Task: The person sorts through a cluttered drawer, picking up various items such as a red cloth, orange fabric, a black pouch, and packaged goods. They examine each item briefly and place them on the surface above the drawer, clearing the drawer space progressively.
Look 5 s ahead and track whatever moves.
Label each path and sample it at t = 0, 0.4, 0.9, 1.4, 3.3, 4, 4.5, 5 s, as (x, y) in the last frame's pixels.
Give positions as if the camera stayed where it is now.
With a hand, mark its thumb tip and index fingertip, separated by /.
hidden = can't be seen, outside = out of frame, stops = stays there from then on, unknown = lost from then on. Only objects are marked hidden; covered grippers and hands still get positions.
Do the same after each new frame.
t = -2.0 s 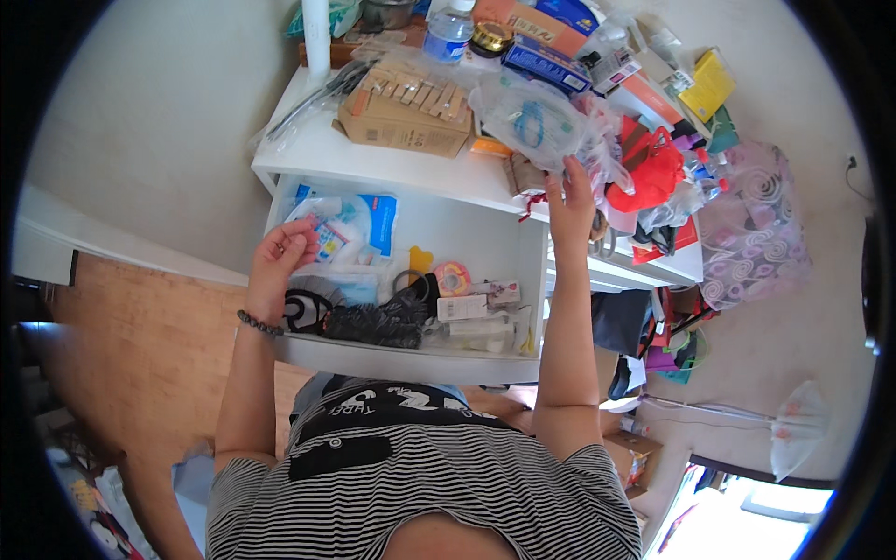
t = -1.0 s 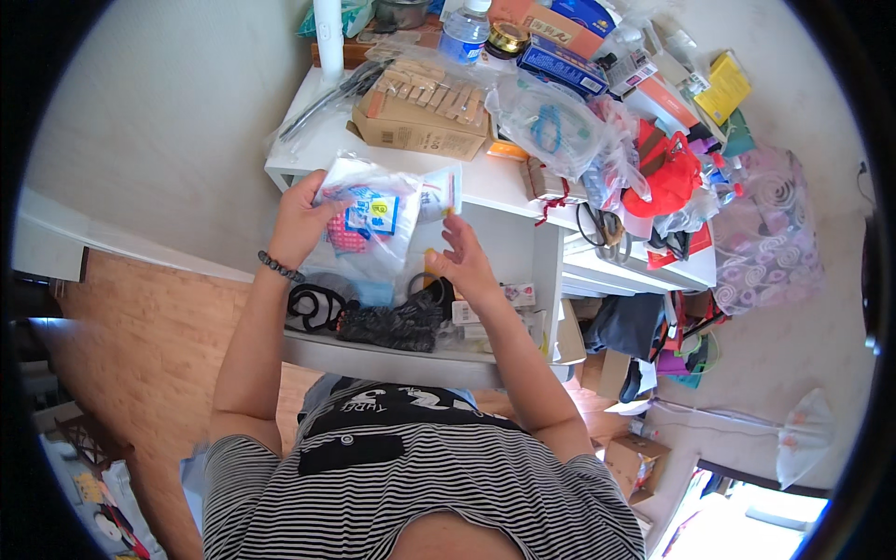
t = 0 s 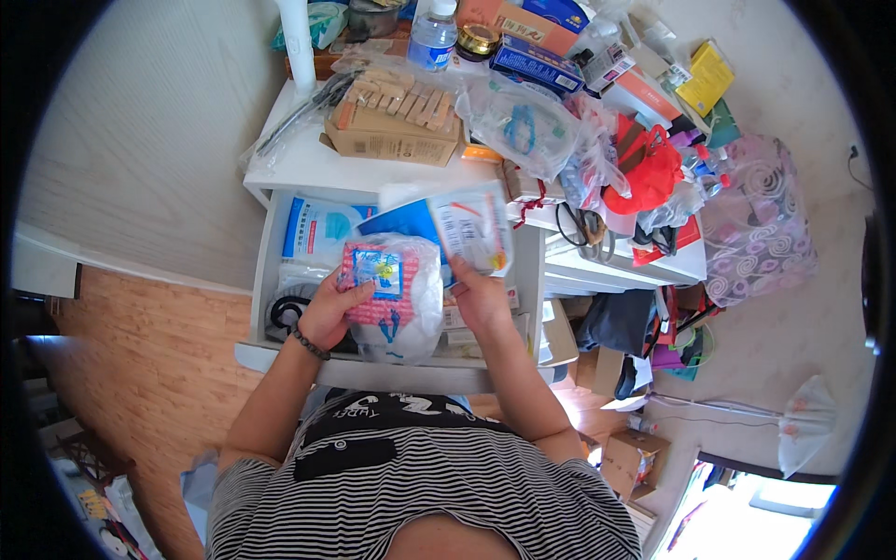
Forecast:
pink and white soft pack: (392, 294) (364, 268) (382, 255) (399, 262) (539, 109) stops
blue and white toilet seat cover packet: (445, 228) (495, 240) (493, 272) (439, 305) (467, 184) (379, 199) (364, 191) (486, 130)
small wrapped white mask: (403, 195) (466, 184) hidden hidden hidden (462, 226) (452, 214) (551, 112)
left hand: (368, 284)/(372, 266) (339, 256)/(345, 242) (367, 268)/(361, 233) (383, 261)/(381, 234) (384, 240)/(384, 210) (336, 227)/(338, 212) (330, 233)/(327, 215) (363, 249)/(378, 224)
right hand: (460, 256)/(466, 233) (508, 254)/(521, 224) (511, 281)/(492, 244) (452, 302)/(449, 265) (502, 196)/(508, 174) (495, 230)/(491, 216) (492, 229)/(494, 224) (571, 146)/(600, 131)

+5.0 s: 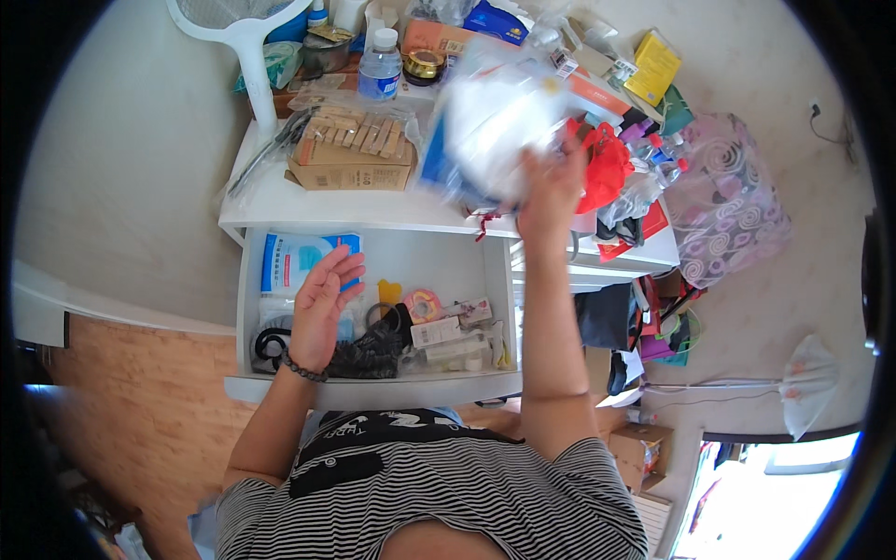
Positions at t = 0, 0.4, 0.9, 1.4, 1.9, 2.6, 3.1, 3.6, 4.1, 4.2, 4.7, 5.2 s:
blue and white toilet seat cover packet: (440, 151) (486, 86) stops
small wrapped white mask: (498, 126) (532, 95) stops
blue-edged mask package: (304, 262) (304, 262) (319, 264) (347, 293) (357, 257) (318, 296) (241, 332) (207, 362) (219, 336) (226, 330) (243, 346) (200, 383)
white mask in clear wrapper: hidden hidden hidden hidden (293, 273) (401, 250) (257, 342) (252, 332) (248, 321) (256, 321) hidden hidden
white mask in clear wrapper: hidden hidden hidden hidden hidden hidden (303, 275) (304, 284) (316, 246) (336, 234) (259, 333) (208, 362)
left hand: (334, 275)/(346, 251) (244, 284)/(248, 268) (298, 272)/(295, 234) (331, 297)/(337, 286) (349, 287)/(340, 250) (309, 296)/(314, 272) (240, 323)/(247, 293) (207, 348)/(217, 318) (229, 330)/(231, 326) (236, 326)/(244, 308) (229, 344)/(234, 310) (194, 364)/(212, 341)
right hand: (518, 155)/(547, 137) (520, 130)/(542, 114) (422, 244)/(422, 223) (387, 310)/(382, 282) (406, 300)/(415, 287) (447, 264)/(435, 266) (351, 298)/(331, 294) (320, 287)/(332, 257) (350, 260)/(361, 252) (363, 256)/(374, 253) (289, 356)/(273, 323) (331, 329)/(338, 304)

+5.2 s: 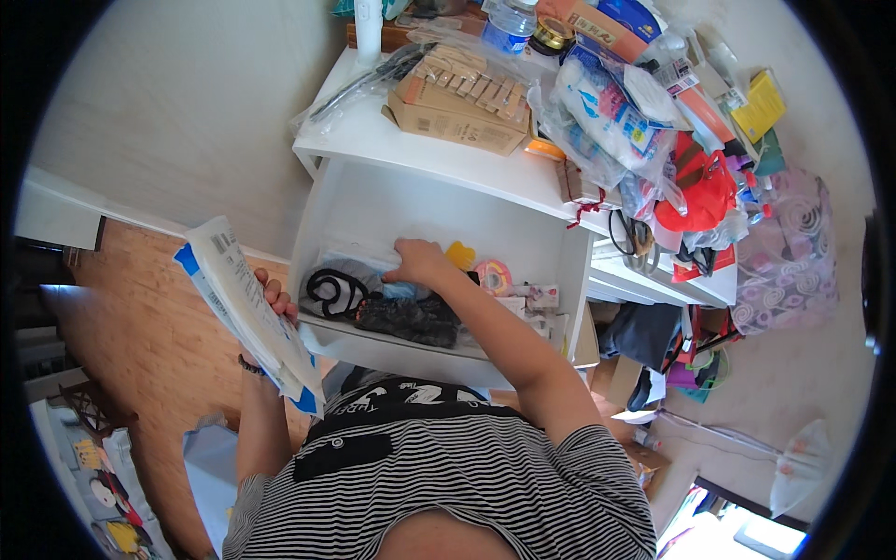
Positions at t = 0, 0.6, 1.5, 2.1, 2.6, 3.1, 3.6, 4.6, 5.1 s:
blue-edged mask package: (241, 319) (285, 289) (690, 82) (668, 88) stops
white mask in clear wrapper: (252, 294) (294, 267) hidden hidden hidden hidden hidden hidden hidden
clear packet of blue surgical masks: (372, 270) (410, 201) (662, 112) stops
gray checked mask with black straps: (337, 290) (337, 290) (337, 290) (361, 259) (370, 226) (360, 218) (358, 226) (316, 154) (528, 37)
dark work gloves: (406, 319) (406, 319) (406, 319) (406, 319) (399, 309) (565, 159) (583, 89) stops
gray bangle: (451, 283) (451, 283) (451, 283) (451, 283) (451, 283) (451, 283) (451, 283) (501, 265) (516, 275)
left hand: (237, 295)/(261, 272) (277, 278)/(295, 256) (483, 119)/(465, 64) (344, 281)/(350, 250) (348, 234)/(360, 211) (320, 229)/(339, 201) (319, 237)/(341, 210) (319, 179)/(309, 153) (476, 47)/(519, 26)
right hand: (390, 280)/(402, 256) (441, 250)/(454, 226) (697, 103)/(697, 102) (639, 155)/(631, 145) (426, 309)/(422, 292) (582, 187)/(592, 155) (493, 231)/(499, 198) (535, 256)/(522, 269) (563, 269)/(542, 278)

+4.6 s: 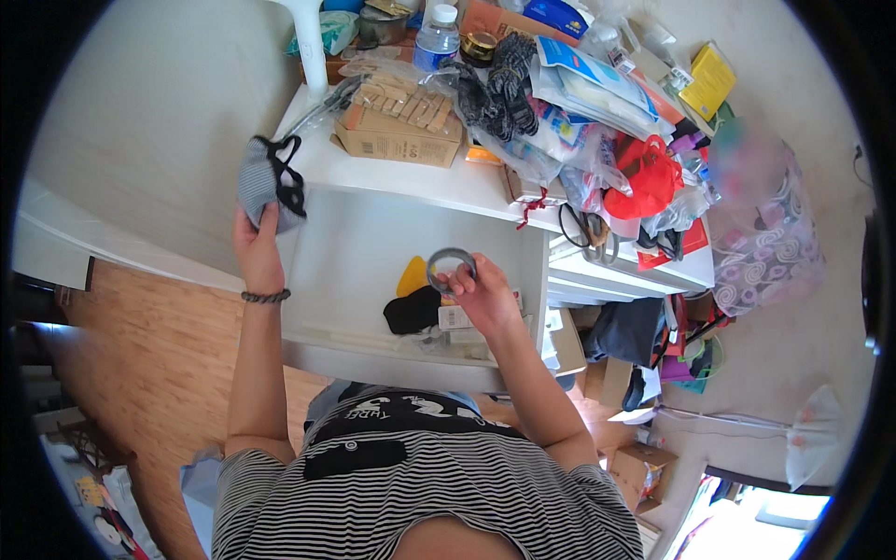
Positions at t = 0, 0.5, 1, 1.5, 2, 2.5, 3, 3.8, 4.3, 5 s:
gray checked mask with black straps: (272, 183) (438, 52) (460, 84) (449, 90) stops
gray bangle: (451, 270) (466, 276) (487, 261) (471, 250) (403, 256) (367, 252) (362, 242) (338, 241) (331, 211) (322, 154)
left hand: (276, 206)/(266, 184) (397, 70)/(430, 43) (461, 103)/(472, 71) (455, 235)/(458, 180) (378, 230)/(415, 203) (332, 211)/(394, 209) (307, 213)/(385, 214) (302, 219)/(356, 222) (317, 216)/(318, 203) (302, 158)/(298, 154)
right hand: (481, 257)/(471, 271) (508, 264)/(489, 275) (525, 269)/(507, 256) (476, 280)/(481, 262) (397, 300)/(423, 226) (374, 285)/(386, 219) (365, 280)/(381, 224) (346, 273)/(358, 214) (354, 257)/(366, 201) (484, 288)/(487, 272)

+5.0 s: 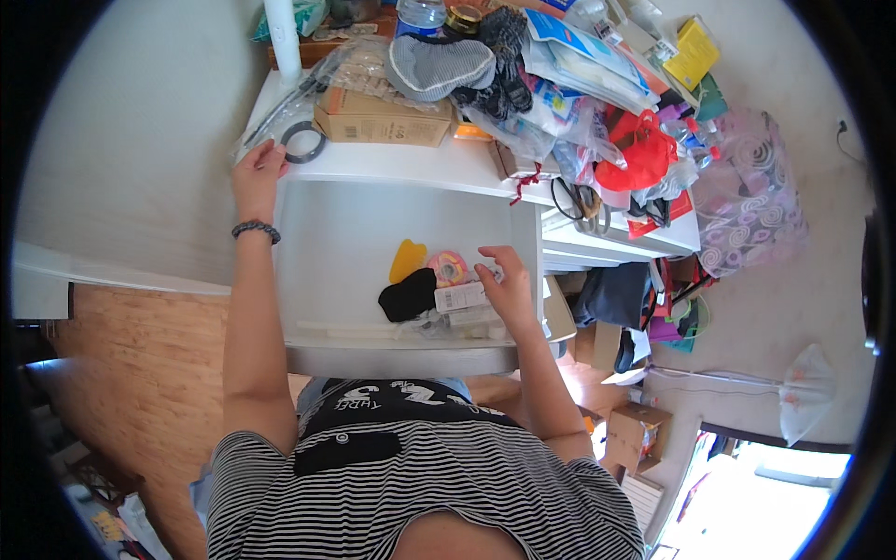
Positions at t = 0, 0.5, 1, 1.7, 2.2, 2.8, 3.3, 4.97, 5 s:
yellow comb: (407, 260) (410, 255) (406, 259) (406, 268) (408, 245) (429, 252) (405, 263) (457, 159) (457, 159)
round pink item in wrapper: (447, 267) (445, 274) (449, 269) (448, 261) hidden hidden hidden (459, 256) (460, 254)
left hand: (279, 148)/(273, 144) (404, 274)/(399, 245) (402, 282)/(400, 248) (385, 281)/(397, 256) (387, 237)/(383, 230) (338, 240)/(331, 221) (391, 249)/(393, 257) (437, 269)/(441, 246) (437, 267)/(440, 246)
right hand: (481, 268)/(484, 251) (446, 282)/(453, 261) (457, 278)/(464, 254) (425, 306)/(420, 286) (428, 268)/(433, 258) (446, 264)/(443, 257) (422, 244)/(426, 251) (470, 270)/(475, 249) (471, 269)/(476, 247)

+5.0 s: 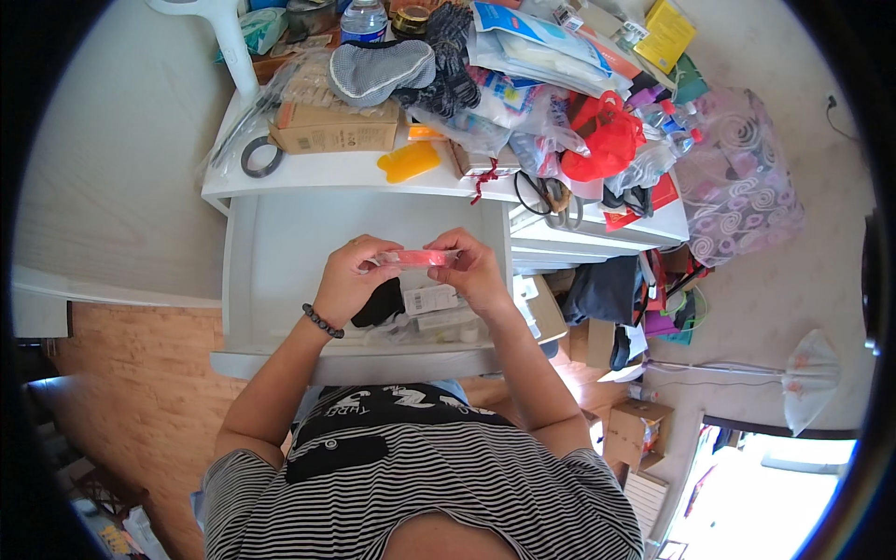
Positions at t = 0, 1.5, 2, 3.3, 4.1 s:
round pink item in wrapper: (416, 258) (543, 41) stops
black cloth mask: (379, 302) (379, 302) (378, 263) (403, 230) (373, 215)
left hand: (395, 272)/(397, 250) (354, 266)/(357, 256) (374, 272)/(369, 260) (333, 214)/(352, 206) (414, 284)/(416, 261)
right hand: (431, 271)/(434, 249) (562, 65)/(576, 59) (546, 104)/(564, 82) (461, 214)/(452, 203) (410, 229)/(407, 208)

